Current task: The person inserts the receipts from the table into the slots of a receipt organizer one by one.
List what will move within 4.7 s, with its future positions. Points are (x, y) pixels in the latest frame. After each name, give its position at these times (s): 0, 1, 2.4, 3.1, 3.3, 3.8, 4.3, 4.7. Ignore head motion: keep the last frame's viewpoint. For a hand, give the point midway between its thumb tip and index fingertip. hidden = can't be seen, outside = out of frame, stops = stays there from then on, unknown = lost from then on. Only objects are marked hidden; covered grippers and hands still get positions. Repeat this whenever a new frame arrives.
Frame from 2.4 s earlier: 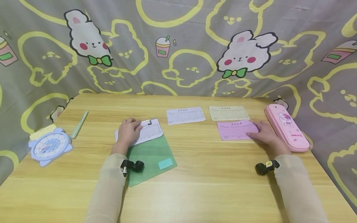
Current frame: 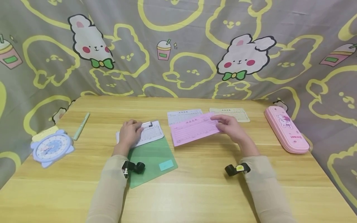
pink receipt: (195, 129) (154, 140) (144, 138) (143, 136) stops
right hand: (215, 123) (170, 133) (159, 133) (159, 132) (158, 131) (158, 130) (158, 132) (171, 132)

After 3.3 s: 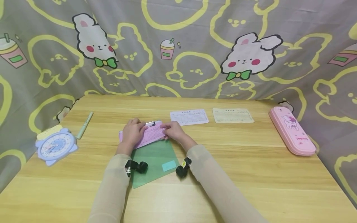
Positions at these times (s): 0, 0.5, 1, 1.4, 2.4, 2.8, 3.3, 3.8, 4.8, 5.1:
right hand: (161, 131) (161, 130) (161, 132) (174, 132) (243, 109) (245, 112) (244, 114) (243, 115) stops

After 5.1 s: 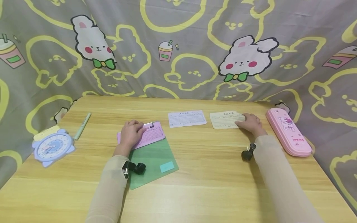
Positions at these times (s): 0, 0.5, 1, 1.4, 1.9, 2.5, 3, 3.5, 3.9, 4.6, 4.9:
yellow receipt: (230, 120) (231, 120) (232, 121) (235, 116) (222, 110) (185, 127) (167, 139) (153, 141) (149, 140) (146, 138) (145, 137)
right hand: (241, 118) (244, 118) (252, 122) (256, 118) (242, 112) (204, 122) (184, 130) (169, 133) (162, 135) (159, 134) (159, 134)

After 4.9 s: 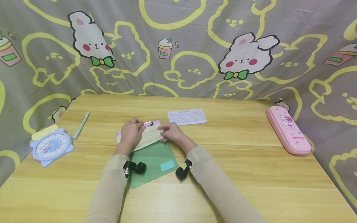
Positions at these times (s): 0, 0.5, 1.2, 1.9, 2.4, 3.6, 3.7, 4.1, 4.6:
right hand: (158, 133) (158, 131) (158, 129) (162, 134) (184, 121) (199, 112) stops

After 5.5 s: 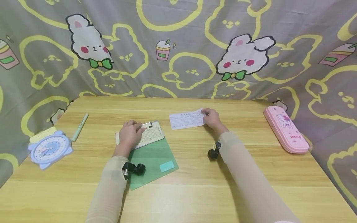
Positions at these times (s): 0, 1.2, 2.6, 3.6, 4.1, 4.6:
white receipt: (188, 119) (167, 135) (145, 139) (143, 135) stops
right hand: (205, 115) (184, 127) (159, 135) (157, 132) stops

